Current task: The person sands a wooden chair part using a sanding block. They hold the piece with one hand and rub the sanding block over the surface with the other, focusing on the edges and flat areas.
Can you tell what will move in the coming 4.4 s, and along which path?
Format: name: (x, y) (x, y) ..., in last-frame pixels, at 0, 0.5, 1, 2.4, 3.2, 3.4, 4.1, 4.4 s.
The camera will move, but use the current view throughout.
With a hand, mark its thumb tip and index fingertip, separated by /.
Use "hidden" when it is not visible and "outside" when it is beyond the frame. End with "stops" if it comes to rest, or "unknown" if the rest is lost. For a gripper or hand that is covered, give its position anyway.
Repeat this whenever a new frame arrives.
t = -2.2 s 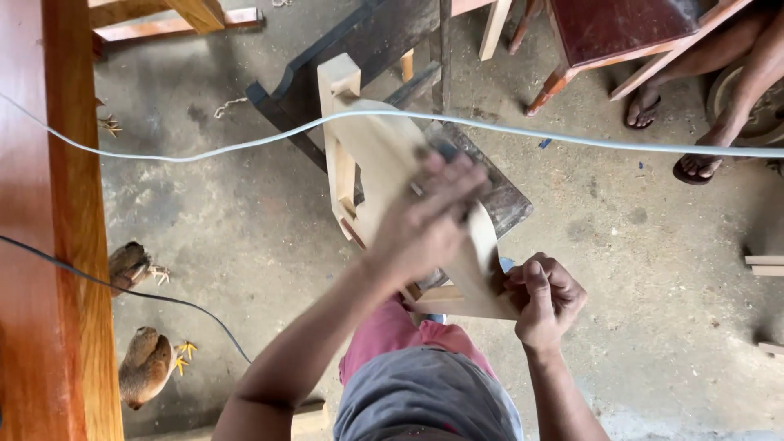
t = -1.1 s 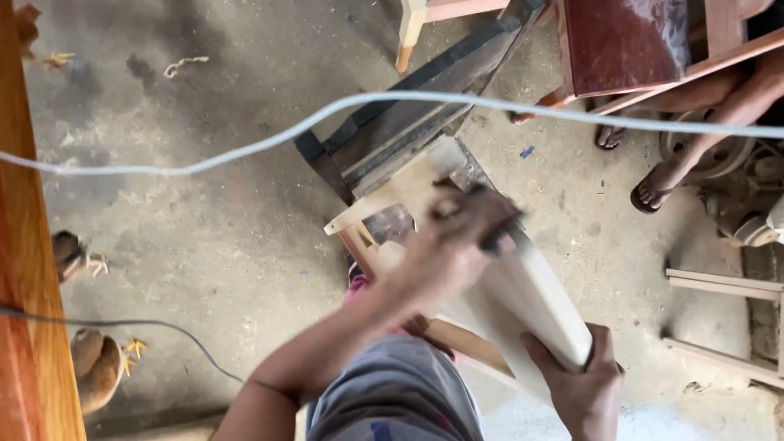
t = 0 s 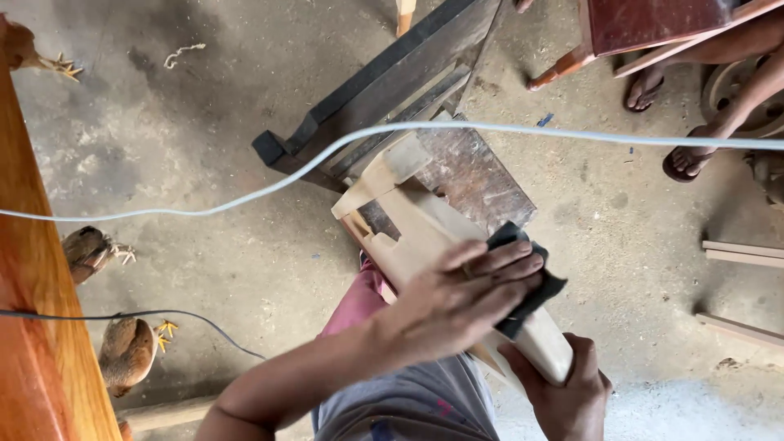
pale wooden chair backrest: (441, 251) (462, 287) (439, 317) (408, 276) (410, 274) (410, 275) (401, 265) (406, 267)
black folded sandpaper: (524, 279) (461, 228) (478, 221) (486, 251) (449, 231) (430, 207) (437, 222) (456, 234)
left hand: (522, 282)/(530, 283) (472, 238)/(474, 218) (464, 216)/(463, 189) (373, 132)/(388, 176) (358, 127)/(418, 155) (360, 126)/(421, 150) (357, 117)/(406, 164) (362, 118)/(417, 164)
right hand: (507, 356)/(560, 344) (508, 363)/(564, 345) (518, 261)/(504, 168) (493, 266)/(471, 231) (479, 243)/(433, 222) (450, 224)/(427, 206) (468, 251)/(430, 220) (466, 267)/(433, 231)

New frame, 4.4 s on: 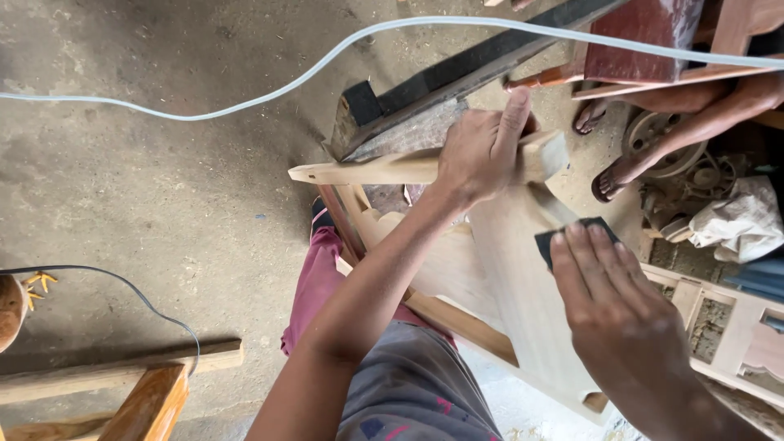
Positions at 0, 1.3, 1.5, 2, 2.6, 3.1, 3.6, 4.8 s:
pale wooden chair backrest: (492, 267) (531, 290) (505, 273) (505, 275) (500, 269) stops
black folded sandpaper: (576, 245) (548, 186) (554, 167) (524, 194) (524, 186) (543, 182) (540, 186) (523, 199)
left hand: (521, 101)/(527, 161) (542, 212)/(559, 179) (535, 199)/(548, 160) (518, 209)/(550, 174) (521, 208)/(536, 165) (530, 206)/(545, 169) (517, 210)/(524, 189) (491, 219)/(511, 178)
right hand: (574, 278)/(552, 238) (609, 317)/(646, 249) (559, 314)/(597, 289) (562, 307)/(592, 281) (560, 307)/(590, 286) (562, 309)/(590, 288) (571, 310)/(590, 297) (578, 304)/(602, 282)

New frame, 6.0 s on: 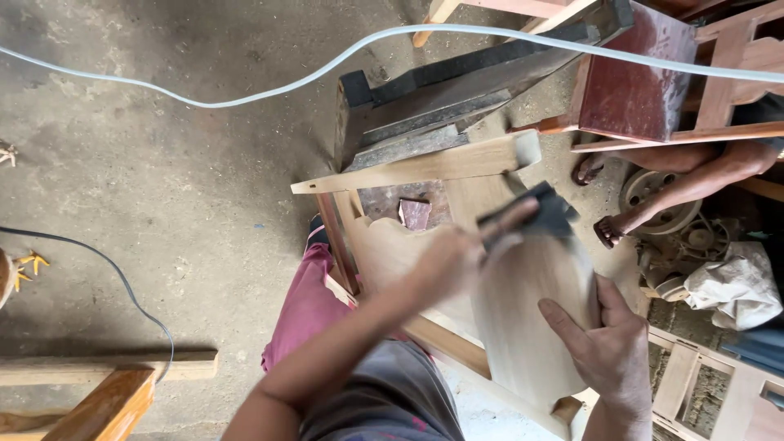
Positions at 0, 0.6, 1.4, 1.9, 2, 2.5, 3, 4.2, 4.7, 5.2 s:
pale wooden chair backrest: (472, 269) (469, 273) (476, 274) (472, 283) (471, 282) (472, 286) (467, 285) (561, 303) (571, 303) (558, 315)
black folded sandpaper: (530, 216) (530, 185) (520, 189) (534, 222) (522, 196) (530, 219) (511, 190) (596, 393) (593, 397) (578, 388)
left hand: (509, 237)/(522, 198) (516, 192)/(480, 222) (494, 215)/(515, 173) (519, 242)/(526, 203) (507, 234)/(518, 198) (517, 230)/(526, 194) (498, 209)/(507, 173) (637, 377)/(592, 328) (650, 382)/(596, 339) (646, 368)/(594, 339)
right hand: (544, 304)/(570, 288) (538, 307)/(567, 280) (538, 302)/(564, 285) (542, 304)/(570, 292) (543, 307)/(573, 292) (542, 302)/(586, 266) (543, 303)/(587, 267) (586, 411)/(620, 400) (581, 409)/(610, 395) (553, 395)/(586, 400)

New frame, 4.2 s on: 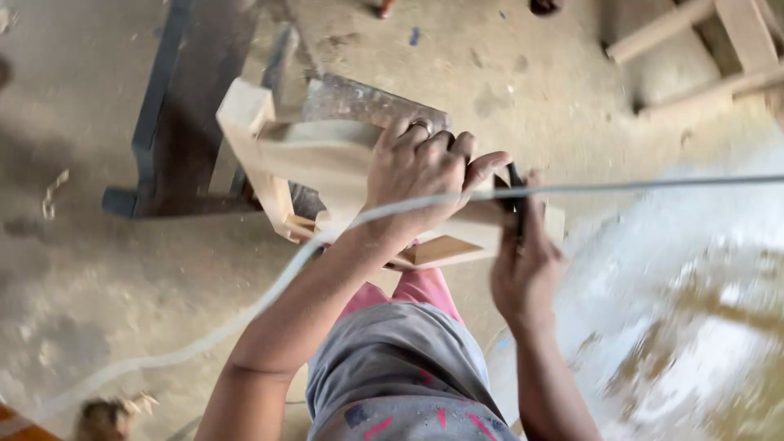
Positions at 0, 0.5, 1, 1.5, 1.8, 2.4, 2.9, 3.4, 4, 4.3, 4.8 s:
pale wooden chair backrest: (374, 190) (362, 191) (370, 207) (386, 208) (382, 206) (370, 203) (370, 203) (363, 192) (368, 196) (368, 185) (370, 195)
black folded sandpaper: (514, 200) (508, 209) (512, 204) (509, 229) (510, 232) (589, 256) (591, 281) (533, 227) (527, 233) (532, 222) (521, 267)
left hand: (508, 165)/(451, 161) (498, 168)/(452, 171) (494, 157)/(454, 171) (491, 156)/(456, 169) (492, 160)/(453, 171) (579, 249)/(561, 223) (610, 291)/(595, 256) (535, 188)/(467, 195) (527, 173)/(476, 191) (519, 166)/(470, 194) (511, 164)/(474, 185)
right hand: (520, 221)/(538, 184) (506, 228)/(520, 193) (498, 230)/(528, 206) (490, 245)/(519, 228) (497, 250)/(521, 231) (586, 283)/(631, 221) (589, 316)/(541, 280) (512, 241)/(509, 231) (515, 253)/(494, 240) (524, 249)/(514, 241) (527, 287)/(481, 299)

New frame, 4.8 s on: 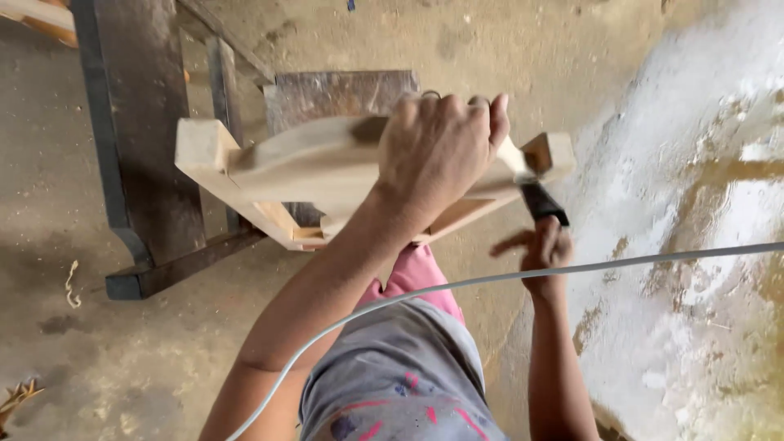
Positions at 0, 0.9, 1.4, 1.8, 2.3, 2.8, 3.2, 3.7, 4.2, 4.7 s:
pale wooden chair backrest: (364, 187) (345, 182) (339, 181) (347, 189) (364, 188) (370, 191) (360, 191) (367, 192) (386, 190) (375, 192)
black folded sandpaper: (541, 200) (538, 156) (537, 135) (539, 168) (536, 135) (534, 146) (530, 138) (530, 127) (535, 145) (536, 175)
right hand: (555, 217)/(511, 245) (532, 172)/(514, 199) (526, 155)/(511, 204) (531, 184)/(516, 206) (536, 155)/(504, 216) (535, 168)/(492, 231) (529, 151)/(488, 220) (529, 158)/(485, 195) (535, 164)/(504, 225) (533, 193)/(504, 242)

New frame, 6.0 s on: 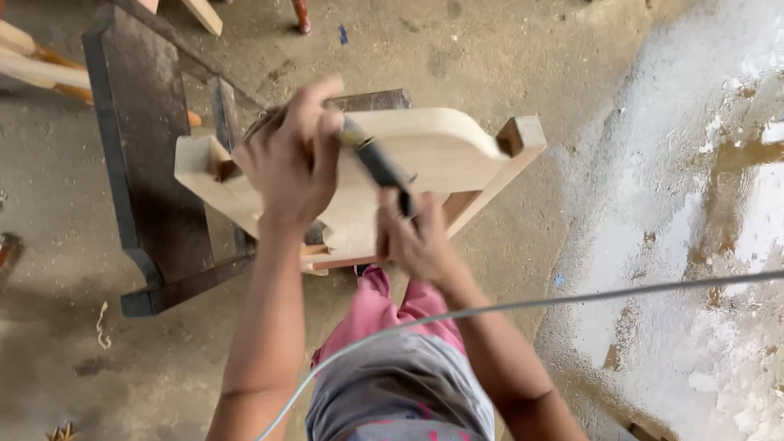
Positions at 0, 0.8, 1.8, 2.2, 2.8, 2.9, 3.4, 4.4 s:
pale wooden chair backrest: (361, 190) (354, 185) (349, 196) (355, 189) (339, 207) (337, 220) (383, 248) (381, 231)
black folded sandpaper: (377, 163) (340, 157) (335, 166) (340, 160) (322, 142) (316, 141) (416, 2) (475, 130)
left hand: (322, 126)/(323, 111) (318, 113)/(317, 116) (303, 121)/(308, 128) (307, 113)/(313, 119) (258, 105)/(276, 115) (248, 99)/(266, 106) (381, 109)/(296, 88) (484, 122)/(470, 107)
right hand: (389, 186)/(375, 234) (488, 260)/(488, 268) (476, 254)/(486, 258) (457, 283)/(456, 285) (575, 107)/(558, 90) (432, 116)/(424, 66) outside (551, 80)/(518, 135)

